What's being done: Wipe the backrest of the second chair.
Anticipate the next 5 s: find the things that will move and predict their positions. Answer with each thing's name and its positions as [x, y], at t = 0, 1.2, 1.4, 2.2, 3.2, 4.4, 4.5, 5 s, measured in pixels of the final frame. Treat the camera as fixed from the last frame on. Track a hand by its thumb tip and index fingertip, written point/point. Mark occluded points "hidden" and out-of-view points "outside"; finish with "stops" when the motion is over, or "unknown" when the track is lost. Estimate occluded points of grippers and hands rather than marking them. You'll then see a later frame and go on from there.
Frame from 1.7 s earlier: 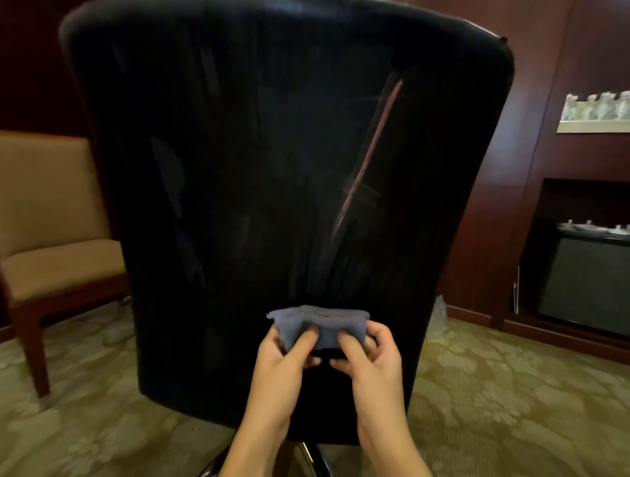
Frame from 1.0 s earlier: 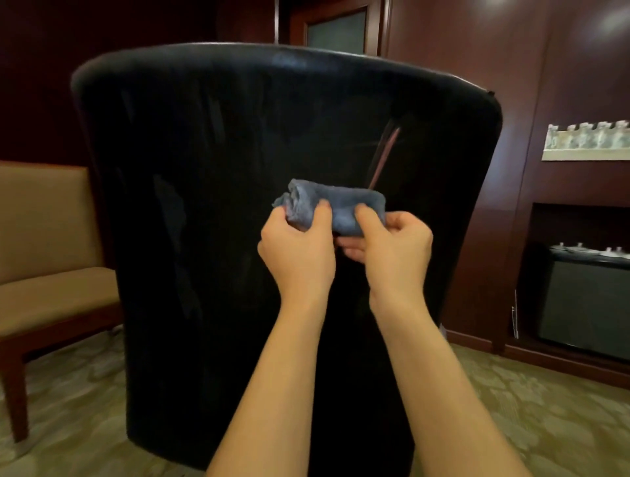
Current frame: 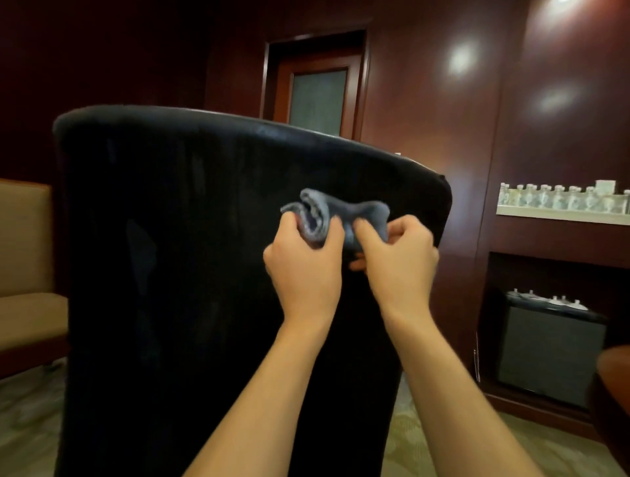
blue cleaning cloth: [337, 218] [330, 257] [315, 325] [278, 303] [113, 213] [389, 317] [423, 307] [390, 340]
left hand: [335, 221]/[324, 234] [327, 258]/[317, 266] [311, 322]/[305, 332] [272, 301]/[270, 314] [121, 223]/[123, 223] [382, 326]/[368, 323] [420, 316]/[405, 311] [381, 342]/[375, 350]
right hand: [360, 219]/[376, 239] [350, 259]/[368, 273] [333, 324]/[347, 341] [292, 304]/[308, 316] [138, 206]/[156, 201] [410, 313]/[420, 322] [434, 312]/[439, 319] [410, 336]/[416, 353]

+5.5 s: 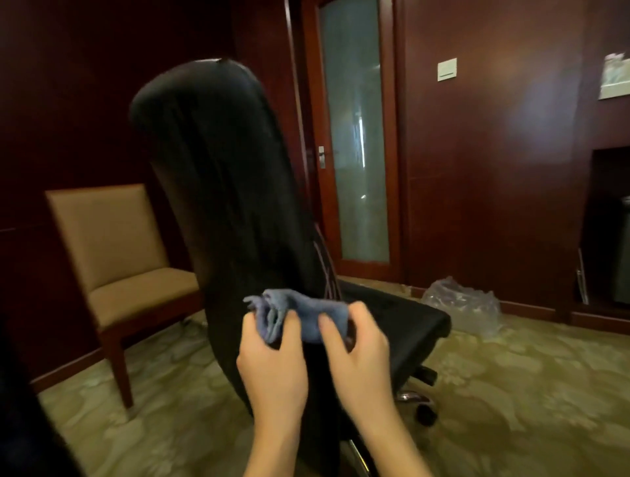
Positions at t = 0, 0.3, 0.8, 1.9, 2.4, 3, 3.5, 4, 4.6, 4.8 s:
blue cleaning cloth: [298, 315] [241, 366] [235, 449] [184, 350] [185, 360] [163, 287] [182, 336] [165, 297] [133, 224] [147, 251]
black office chair with chalk marks: [266, 266] [238, 269] [217, 242] stops
left hand: [286, 308]/[285, 308] [232, 364]/[219, 353] [226, 448]/[220, 448] [177, 354]/[181, 348] [177, 363]/[184, 355] [151, 286]/[160, 288] [174, 336]/[182, 334] [154, 299]/[163, 292] [121, 232]/[128, 236] [138, 258]/[148, 259]
right hand: [323, 315]/[329, 326] [259, 360]/[265, 355] [252, 446]/[254, 449] [195, 352]/[199, 350] [196, 362]/[199, 361] [172, 292]/[176, 292] [193, 335]/[194, 339] [179, 290]/[180, 307] [139, 213]/[144, 223] [156, 232]/[159, 252]

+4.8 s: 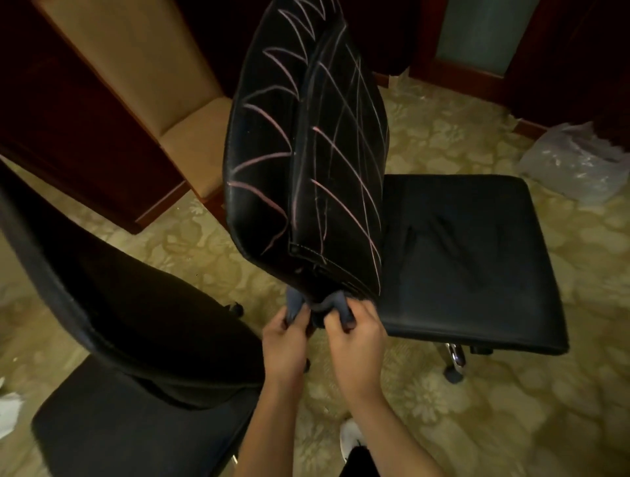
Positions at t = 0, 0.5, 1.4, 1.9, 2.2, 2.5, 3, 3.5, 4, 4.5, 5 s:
blue cleaning cloth: [319, 306] [196, 194] [342, 313] [334, 269] [346, 283] [356, 298] [354, 295] [355, 324] [360, 308] [371, 298] [362, 303]
left hand: [307, 305]/[315, 302] [188, 193]/[200, 188] [323, 314]/[324, 308] [318, 269]/[319, 265] [334, 289]/[334, 285] [346, 301]/[344, 298] [349, 297]/[345, 296] [347, 329]/[346, 327] [345, 305]/[348, 308] [355, 298]/[361, 298] [348, 306]/[348, 306]
right hand: [336, 310]/[331, 307] [207, 206]/[217, 208] [360, 325]/[369, 325] [349, 269]/[371, 274] [352, 279]/[367, 279] [364, 297]/[375, 297] [362, 293]/[374, 295] [365, 327]/[374, 325] [370, 310]/[375, 310] [383, 308]/[389, 308] [369, 307]/[377, 307]

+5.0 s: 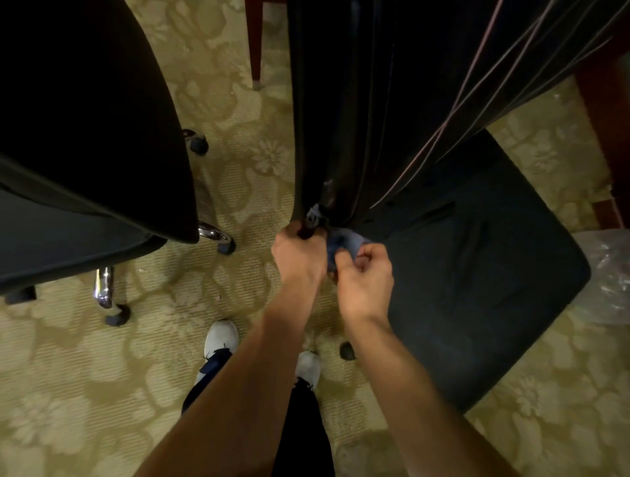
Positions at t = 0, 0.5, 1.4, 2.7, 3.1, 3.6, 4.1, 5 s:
blue cleaning cloth: [337, 237] [371, 215] [324, 226] [331, 222] [343, 224] [370, 197] [370, 94] hidden
left hand: [318, 228]/[318, 227] [344, 199]/[352, 209] [308, 215]/[307, 217] [324, 215]/[320, 220] [335, 214]/[334, 215] [349, 184]/[356, 174] [323, 61]/[325, 38] unknown
right hand: [342, 247]/[352, 255] [384, 236]/[390, 249] [331, 244]/[338, 251] [336, 235]/[344, 241] [351, 248]/[357, 252] [385, 233]/[392, 237] [401, 177]/[396, 180] unknown

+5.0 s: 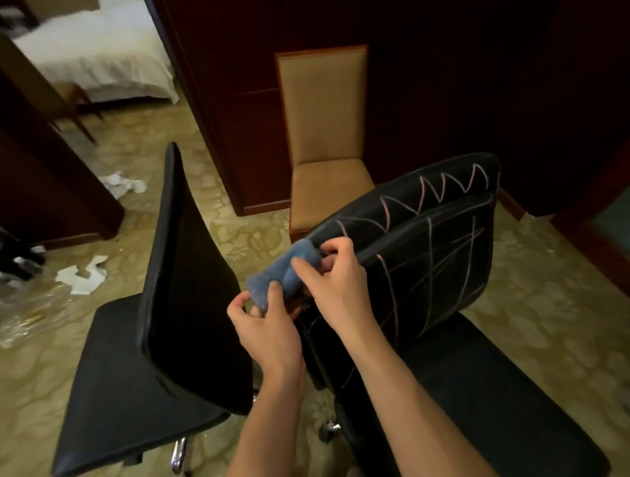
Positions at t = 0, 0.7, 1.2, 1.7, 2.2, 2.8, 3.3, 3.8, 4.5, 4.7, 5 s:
blue cleaning cloth: [285, 273] [293, 260] [314, 245] [349, 203] [365, 198] [397, 181] [495, 168] [533, 166] [489, 169] [580, 171] outside
left hand: [273, 277]/[252, 285] [284, 280]/[277, 269] [299, 261]/[294, 240] [333, 210]/[333, 197] [350, 194]/[351, 184] [383, 177]/[381, 172] [484, 153]/[487, 148] [519, 147]/[524, 142] [483, 158]/[478, 146] [569, 159]/[568, 156] outside
right hand: [298, 258]/[317, 247] [314, 264]/[301, 233] [331, 231]/[322, 227] [366, 196]/[362, 188] [379, 188]/[376, 178] [409, 171]/[411, 162] [516, 154]/[510, 145] [548, 158]/[549, 151] [508, 157]/[502, 147] [606, 164]/[600, 155] outside

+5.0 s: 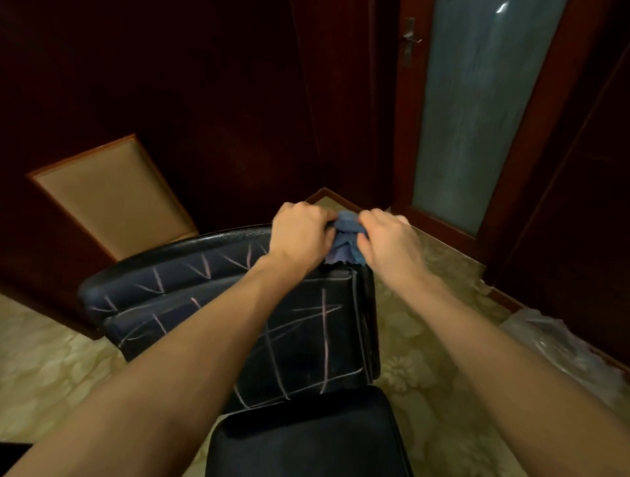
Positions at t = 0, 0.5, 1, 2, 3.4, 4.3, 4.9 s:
blue cleaning cloth: [345, 237] [344, 243] [221, 251] [129, 298] [165, 281] [258, 277] [125, 320]
left hand: [331, 226]/[332, 222] [323, 224]/[328, 219] [202, 252]/[202, 246] [120, 312]/[114, 301] [150, 286]/[146, 276] [241, 274]/[241, 269] [110, 328]/[112, 322]
right hand: [365, 239]/[364, 235] [354, 237]/[354, 233] [245, 255]/[239, 240] [145, 293]/[139, 283] [186, 277]/[175, 261] [281, 283]/[276, 268] [133, 312]/[130, 299]

